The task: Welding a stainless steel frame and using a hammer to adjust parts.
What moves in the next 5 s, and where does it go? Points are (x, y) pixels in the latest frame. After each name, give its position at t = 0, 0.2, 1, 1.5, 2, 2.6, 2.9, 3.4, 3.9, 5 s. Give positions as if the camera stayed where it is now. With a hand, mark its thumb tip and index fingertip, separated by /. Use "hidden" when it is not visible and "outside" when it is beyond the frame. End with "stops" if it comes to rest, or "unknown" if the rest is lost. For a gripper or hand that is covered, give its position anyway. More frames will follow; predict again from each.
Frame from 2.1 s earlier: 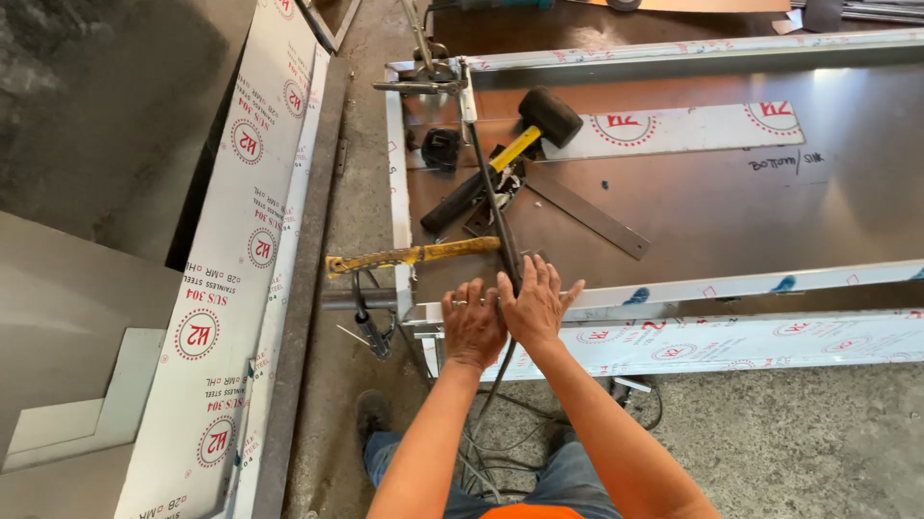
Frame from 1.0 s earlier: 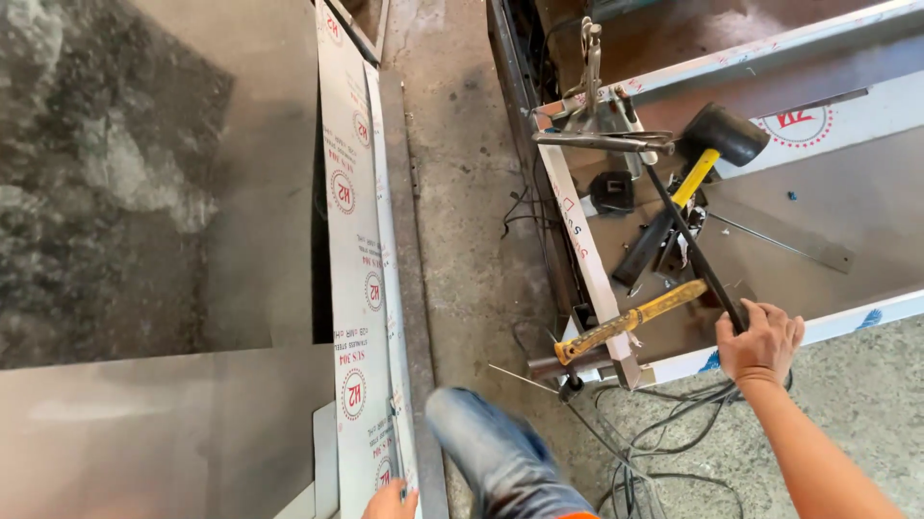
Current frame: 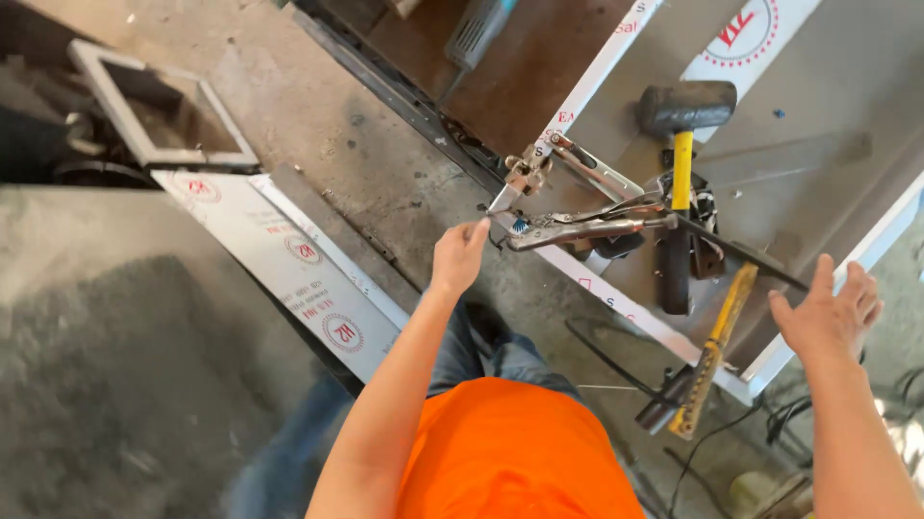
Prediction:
welding electrode holder with rod: (674, 396) (674, 396) (674, 396) (674, 396) (674, 396) (674, 396) (673, 404) (665, 509) outside (598, 370)
left hand: (487, 226)/(478, 237) (468, 193)/(477, 218) (491, 204)/(495, 206) (485, 205)/(487, 209) (495, 212)/(478, 210) (500, 208)/(492, 197) (501, 209)/(501, 206) (458, 198)/(450, 202) (486, 232)/(471, 234) (545, 381)/(558, 390)
right hand: (772, 298)/(827, 259) (764, 352)/(815, 348) (658, 408)/(685, 412) (543, 378)/(551, 382) (425, 312)/(435, 317) (709, 450)/(686, 453) (723, 403)/(702, 408) (680, 518)/(676, 515) outside (605, 416)/(624, 379)

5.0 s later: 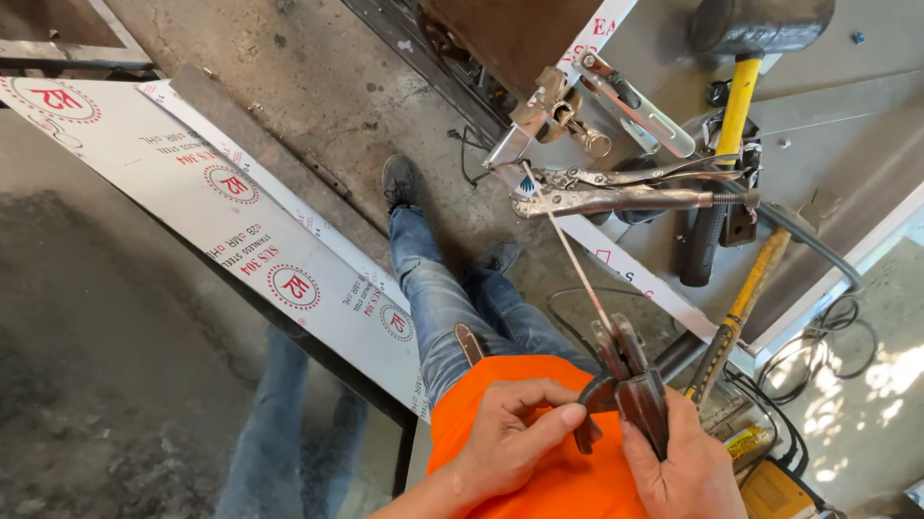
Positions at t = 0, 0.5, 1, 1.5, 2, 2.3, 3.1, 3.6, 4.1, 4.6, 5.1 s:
welding electrode holder with rod: (638, 392) (622, 383) (625, 376) (620, 375) (619, 375) (618, 374) (618, 375) (616, 371) (620, 373) (618, 367) (622, 377)
left hand: (574, 411)/(589, 419) (562, 398)/(573, 409) (568, 398)/(572, 411) (564, 394)/(569, 402) (566, 392)/(570, 404) (565, 391)/(570, 404) (567, 392)/(568, 405) (565, 389)/(570, 400) (568, 391)/(567, 402) (565, 384)/(569, 396) (571, 397)/(570, 409)
right hand: (630, 429)/(652, 384) (617, 416)/(636, 374) (621, 417)/(640, 379) (617, 407)/(635, 367) (617, 404)/(634, 369) (613, 404)/(636, 364) (611, 404)/(635, 365) (612, 401)/(633, 369) (615, 403)/(636, 364) (613, 398)/(635, 364) (619, 410)/(636, 378)

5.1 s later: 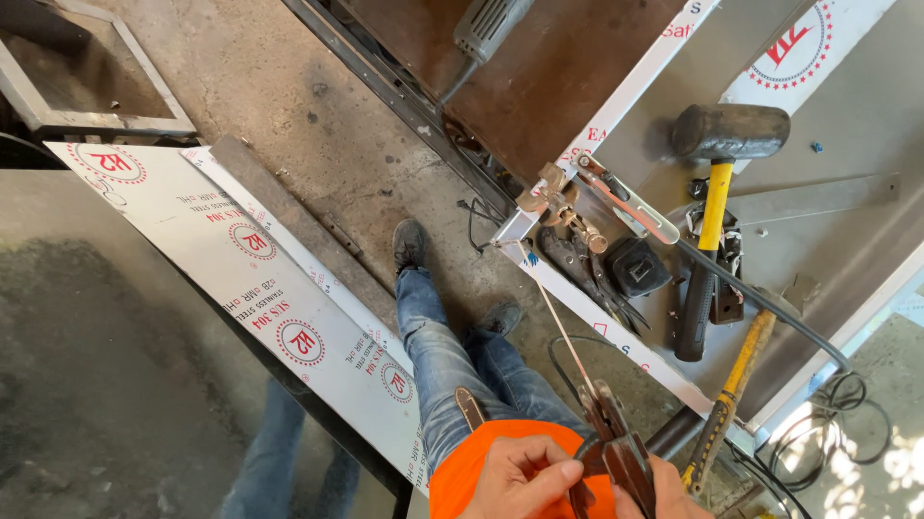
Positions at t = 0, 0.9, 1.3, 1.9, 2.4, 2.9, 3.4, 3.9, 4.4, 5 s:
welding electrode holder with rod: (621, 450) (611, 468) (606, 449) (617, 465) (616, 460) (636, 460) (617, 440) stops
left hand: (571, 468)/(570, 481) (547, 384)/(568, 405) (552, 383)/(570, 386) (568, 391)/(578, 394) (566, 387)/(577, 388) (575, 403)/(603, 408) (584, 440)/(601, 433) stops
right hand: (620, 484)/(636, 451) (613, 495)/(625, 452) outside/(624, 426) outside/(622, 447) outside/(622, 442) (636, 502)/(653, 448) (618, 479)/(631, 430) stops

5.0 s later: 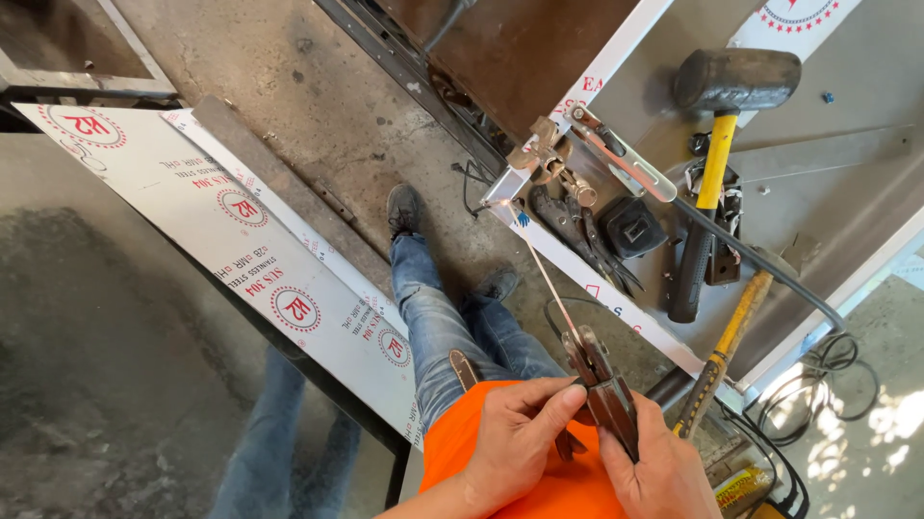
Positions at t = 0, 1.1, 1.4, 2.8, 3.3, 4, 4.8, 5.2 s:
small hammer with worn yellow handle: (722, 350) (722, 350) (722, 350) (572, 331) (464, 272) (471, 277) (547, 336) (507, 269)
welding electrode holder with rod: (605, 395) (608, 397) (622, 444) outside (757, 513) (749, 501) outside outside
left hand: (573, 394)/(592, 389) (577, 399)/(594, 391) (570, 423)/(580, 419) (577, 351)/(586, 312) (475, 274)/(474, 232) (480, 279)/(482, 242) (564, 340)/(595, 312) (525, 286)/(560, 257)
right hand: (607, 435)/(623, 385) (611, 437)/(622, 386) (627, 472)/(635, 436) outside (707, 513)/(717, 511) (701, 501)/(711, 505) outside (750, 506)/(750, 509)

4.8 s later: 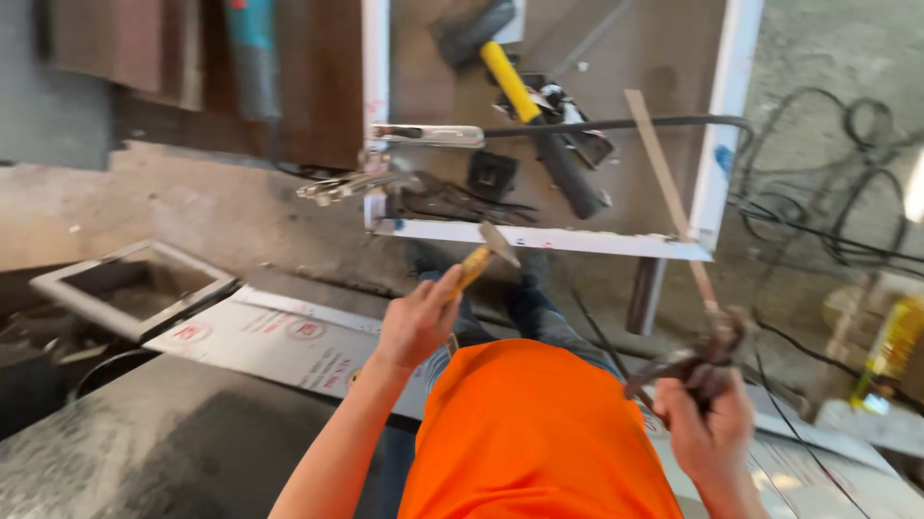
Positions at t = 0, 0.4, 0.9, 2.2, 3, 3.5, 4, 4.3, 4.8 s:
small hammer with worn yellow handle: (440, 300) (373, 270) (230, 269) (281, 57) (295, 81) (295, 81) (319, 63) (329, 69) (321, 68)
welding electrode holder with rod: (703, 372) (668, 337) (489, 387) (254, 437) (299, 461) (237, 425) (317, 432) (534, 407) (718, 312)
left hand: (455, 296)/(454, 263) (393, 276)/(396, 242) (241, 291)/(265, 257) (299, 60)/(301, 47) (351, 236)/(378, 226) (317, 197)/(321, 199) (338, 94)/(338, 68) (330, 86)/(329, 55) (296, 101)/(287, 82)
right hand: (672, 382)/(689, 394) (644, 343)/(647, 345) (479, 380)/(470, 387) (269, 412)/(267, 418) (303, 434)/(305, 438) (252, 400)/(250, 404) (323, 401)/(322, 405) (517, 380)/(540, 382) (712, 305)/(715, 306)

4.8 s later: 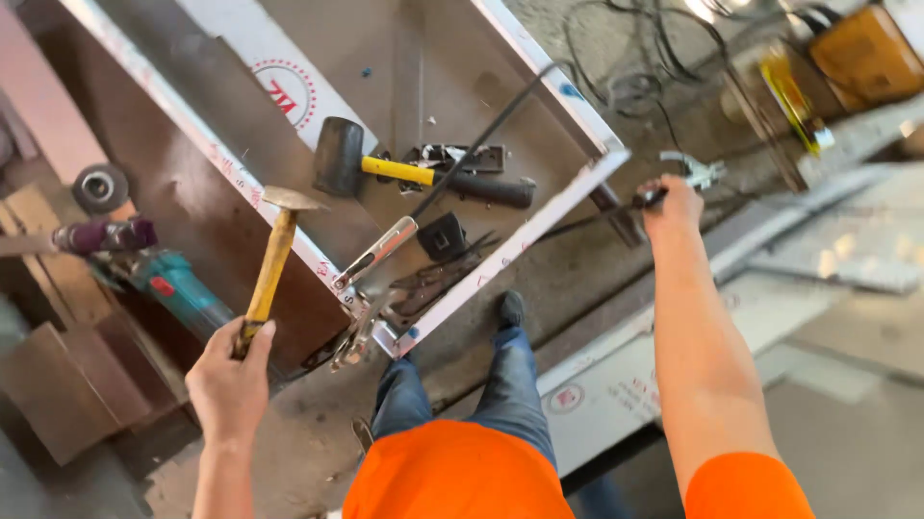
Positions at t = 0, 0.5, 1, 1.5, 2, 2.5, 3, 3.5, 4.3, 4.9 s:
small hammer with worn yellow handle: (264, 288) (273, 307) (265, 337) (445, 479) (374, 458) (352, 439) (355, 438) (354, 433) (443, 454) (445, 459)
welding electrode holder with rod: (673, 185) (657, 199) (601, 248) (601, 248) hidden hidden hidden hidden hidden hidden
left hand: (267, 325)/(248, 320) (285, 340)/(275, 339) (248, 366)/(256, 356) (327, 407)/(327, 385) (336, 297)/(330, 257) stops
right hand: (664, 184)/(668, 183) (651, 186)/(651, 188) (566, 306)/(572, 297) (441, 462)/(444, 450) (400, 424)/(392, 434) (392, 409)/(381, 419) (396, 407)/(388, 416) (395, 403)/(388, 413) (396, 423)/(413, 407) (395, 437)/(414, 421)

